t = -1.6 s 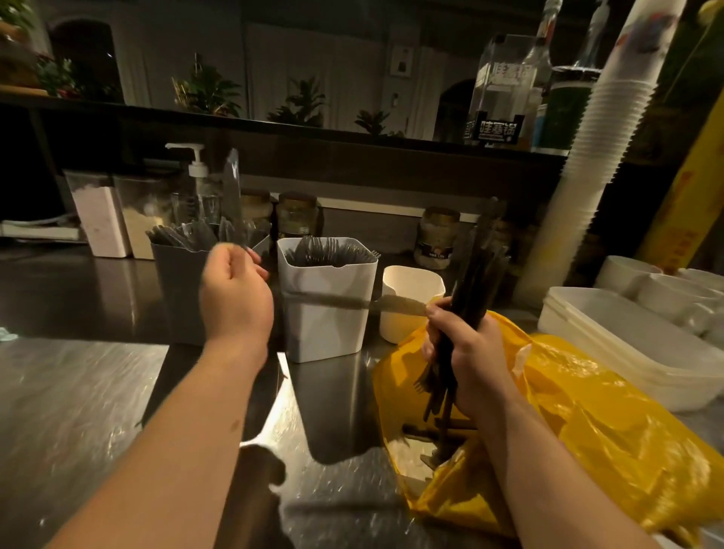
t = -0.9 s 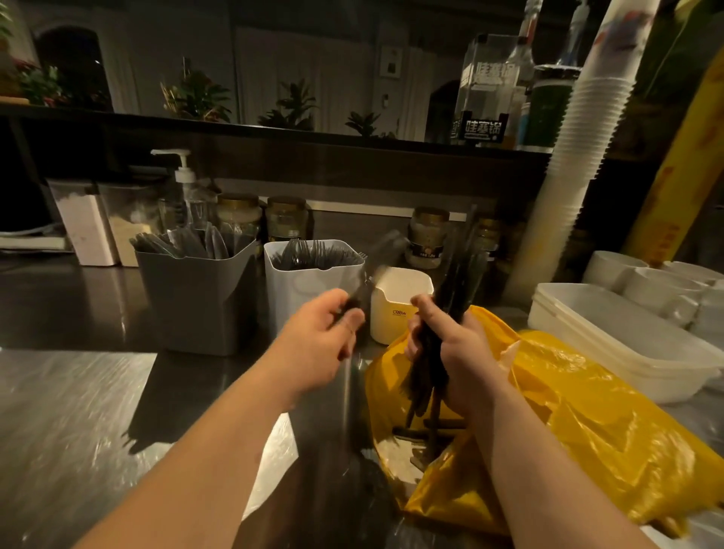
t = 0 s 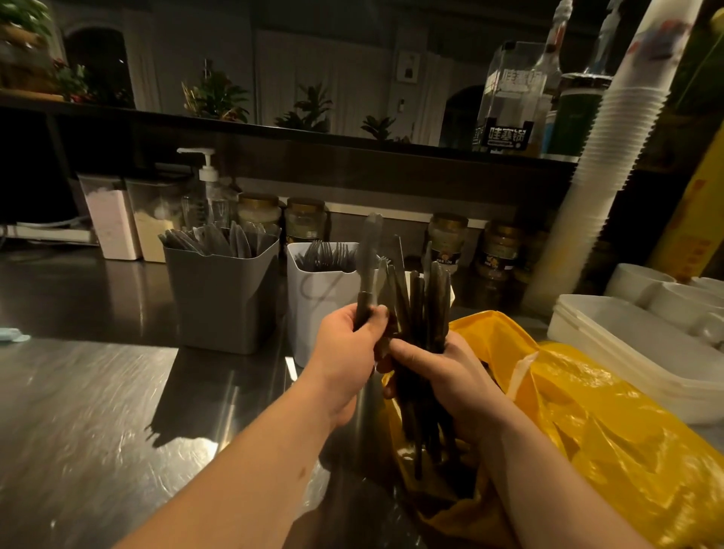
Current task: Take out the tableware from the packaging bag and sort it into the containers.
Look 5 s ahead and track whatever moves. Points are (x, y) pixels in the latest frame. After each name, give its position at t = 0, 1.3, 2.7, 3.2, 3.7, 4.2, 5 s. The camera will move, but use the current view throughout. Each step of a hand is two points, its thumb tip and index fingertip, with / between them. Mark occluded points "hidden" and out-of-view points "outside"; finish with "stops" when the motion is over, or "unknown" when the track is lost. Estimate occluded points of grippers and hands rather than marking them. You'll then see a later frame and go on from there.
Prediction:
bundle of black plastic cutlery: (422, 357) (439, 357) (421, 364) (431, 367) (424, 372) (449, 355) (449, 354)
few black plastic knives: (365, 292) (373, 305) (214, 191) hidden hidden hidden hidden
black plastic fork: hidden hidden hidden hidden hidden (389, 323) (402, 340)
left hand: (384, 305)/(398, 314) (369, 294)/(394, 329) (246, 220)/(233, 200) (246, 221)/(229, 182) (382, 316)/(394, 304) (382, 353)/(388, 360) (376, 336)/(388, 352)
right hand: (387, 340)/(378, 338) (411, 321)/(406, 349) (395, 331)/(387, 360) (419, 312)/(397, 344) (409, 311)/(395, 370) (428, 306)/(414, 325) (432, 306)/(421, 325)

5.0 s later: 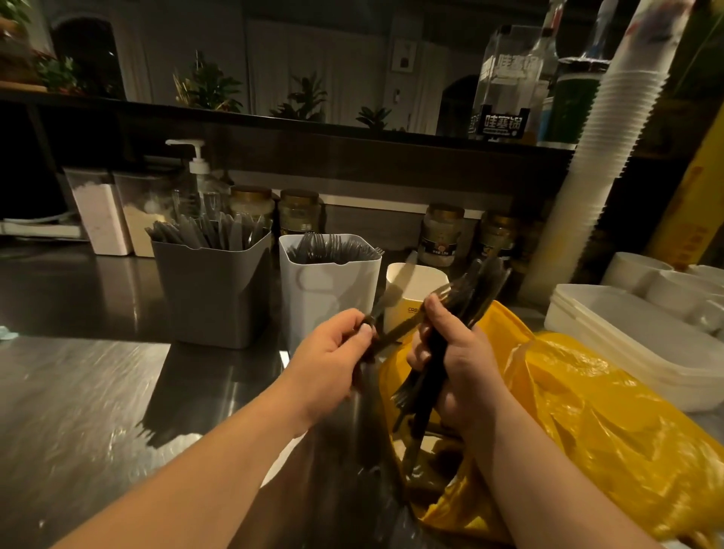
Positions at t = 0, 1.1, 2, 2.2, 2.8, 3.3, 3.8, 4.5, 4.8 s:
bundle of black plastic cutlery: (443, 345) (398, 281) (426, 318) (433, 323) (413, 326) (400, 338) (398, 327) (361, 321) (346, 291)
black plastic fork: hidden hidden hidden hidden hidden hidden (367, 308) (404, 313) (452, 280)
left hand: (370, 328)/(382, 344) (236, 222)/(195, 164) (409, 378)/(390, 334) (416, 373)/(393, 339) (375, 342)/(400, 350) (409, 404)/(419, 391) (404, 377)/(403, 374) (347, 331)/(336, 332) (356, 334)/(357, 318)
right hand: (426, 297)/(415, 316) (364, 226)/(367, 249) (405, 290)/(400, 303) (420, 284)/(411, 297) (394, 300)/(374, 317) (373, 321)/(355, 332) (365, 310)/(347, 315) (410, 283)/(403, 295) (500, 263)/(484, 262)

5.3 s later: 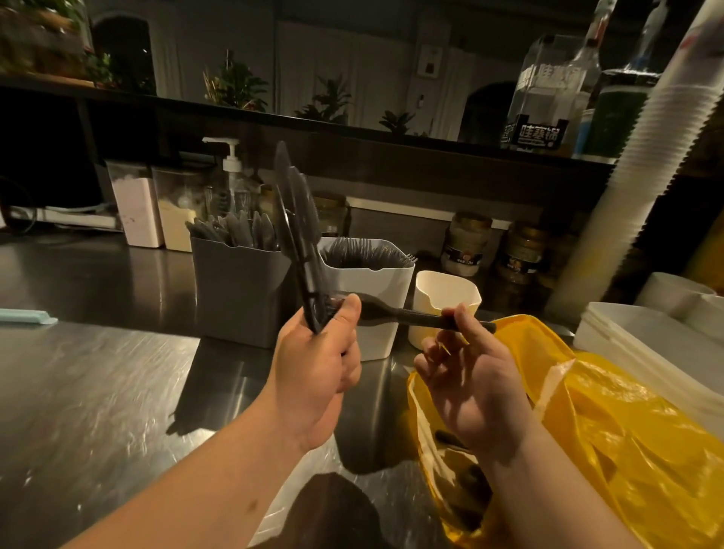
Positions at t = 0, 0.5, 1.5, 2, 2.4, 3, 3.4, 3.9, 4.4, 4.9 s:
bundle of black plastic cutlery: (309, 266) (335, 257) (358, 280) (391, 308) (393, 310) (404, 310) (395, 320) (403, 311) (402, 321) (401, 328)
black plastic fork: (413, 318) (395, 336) hidden hidden hidden hidden hidden hidden hidden hidden
left hand: (355, 301)/(350, 331) (374, 314)/(370, 324) (366, 309)/(384, 309) (390, 338)/(401, 344) (386, 344)/(398, 339) (391, 339)/(393, 324) (363, 327)/(396, 350) (345, 323)/(376, 357) (343, 329)/(362, 348) (352, 326)/(371, 356)
right hand: (456, 307)/(428, 315) (377, 342)/(365, 333) (423, 209)/(404, 209) (420, 283)/(396, 291) (416, 291)/(391, 289) (405, 291)/(382, 287) (379, 306)/(375, 295) (380, 300)/(376, 304) (403, 284)/(461, 243) (445, 264)/(439, 239)

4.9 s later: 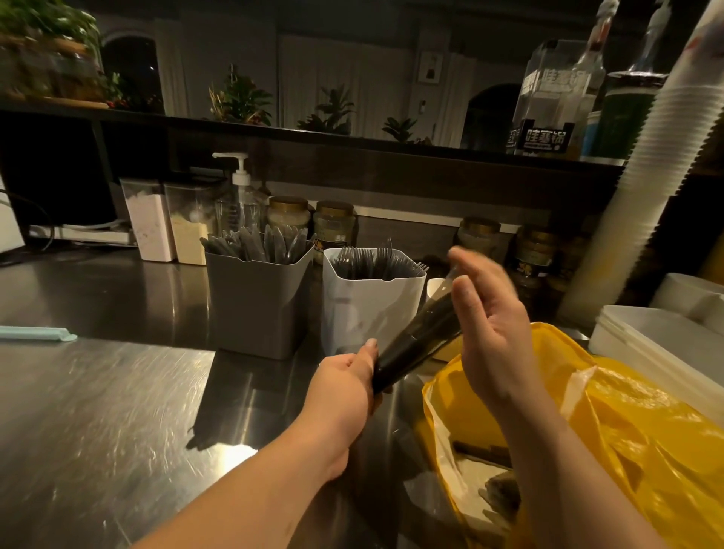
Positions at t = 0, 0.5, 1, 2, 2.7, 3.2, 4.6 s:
yellow plastic packaging bag: (600, 447) (600, 447) (600, 447) (583, 459) (559, 451) (527, 433) (547, 468)
bundle of black plastic cutlery: (416, 340) (397, 299) (307, 165) (285, 248) hidden hidden hidden
left hand: (365, 338)/(386, 367) (336, 306)/(362, 348) (251, 288)/(281, 302) (441, 404)/(449, 402) (499, 536)/(478, 396) (464, 509)/(445, 406) (457, 461)/(461, 434)
right hand: (458, 275)/(451, 249) (374, 268)/(383, 289) (307, 144)/(311, 155) (563, 304)/(574, 312) (585, 337)/(579, 337) (581, 309)/(571, 304) (499, 483)/(467, 381)

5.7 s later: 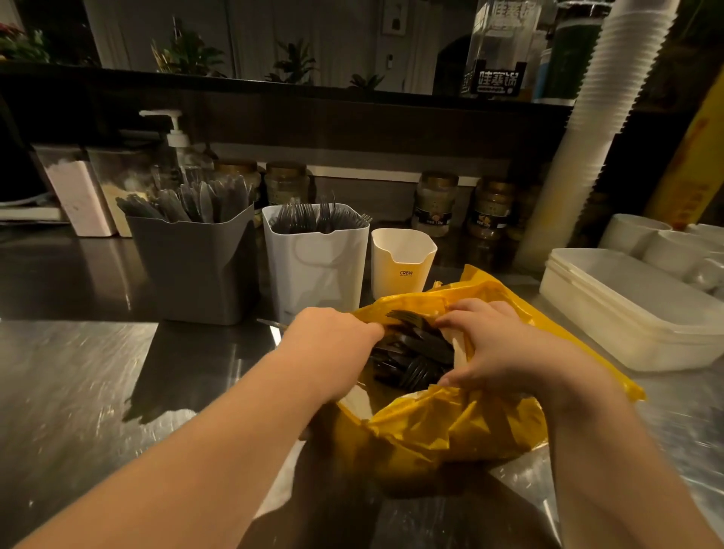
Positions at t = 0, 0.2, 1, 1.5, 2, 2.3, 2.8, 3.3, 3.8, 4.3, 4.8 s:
yellow plastic packaging bag: (475, 391) (467, 387) (452, 364) (452, 364) (452, 364) (452, 364) (457, 371) (458, 372) (470, 366) stops
bundle of black plastic cutlery: (390, 353) (348, 351) (334, 338) (353, 273) (425, 219) (449, 180) (481, 212) (519, 220) (491, 242) (477, 215) (441, 211)
left hand: (359, 353)/(381, 330) (329, 340)/(352, 325) (325, 324)/(332, 316) (325, 288)/(277, 228) (365, 332)/(367, 292) (395, 364)/(370, 271) (404, 382)/(363, 283) (396, 357)/(336, 276) (412, 373)/(362, 273) (406, 359)/(380, 292) (408, 331)/(393, 305)
right hand: (428, 381)/(429, 313) (407, 382)/(406, 295) (346, 359)/(336, 331) (355, 307)/(356, 292) (373, 241)/(377, 248) (392, 206)/(392, 211) (432, 209)/(435, 212) (484, 199)/(488, 209) (454, 226)/(455, 236) (430, 202)/(435, 208) (374, 222)/(390, 215)

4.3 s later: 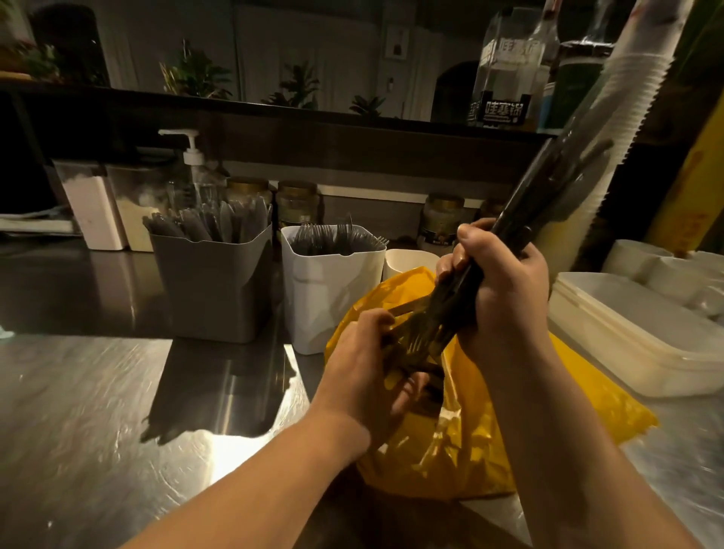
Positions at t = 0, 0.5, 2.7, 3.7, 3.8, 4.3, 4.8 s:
bundle of black plastic cutlery: (498, 243) (463, 239) (362, 320) (301, 324) (282, 309) (252, 334) (252, 334)
black plastic fork: hidden hidden hidden (330, 304) (359, 304) (382, 166) (339, 207)
left hand: (423, 381)/(398, 315) (427, 353)/(411, 327) (404, 318)/(409, 312) (324, 290)/(325, 299) (306, 289)/(318, 304) (288, 308)/(294, 322) (275, 301)/(298, 295)
right hand: (454, 231)/(460, 236) (399, 248)/(414, 242) (349, 348)/(347, 321) (349, 324)/(337, 313) (361, 314)/(347, 310) (386, 170)/(371, 150) (341, 214)/(330, 205)

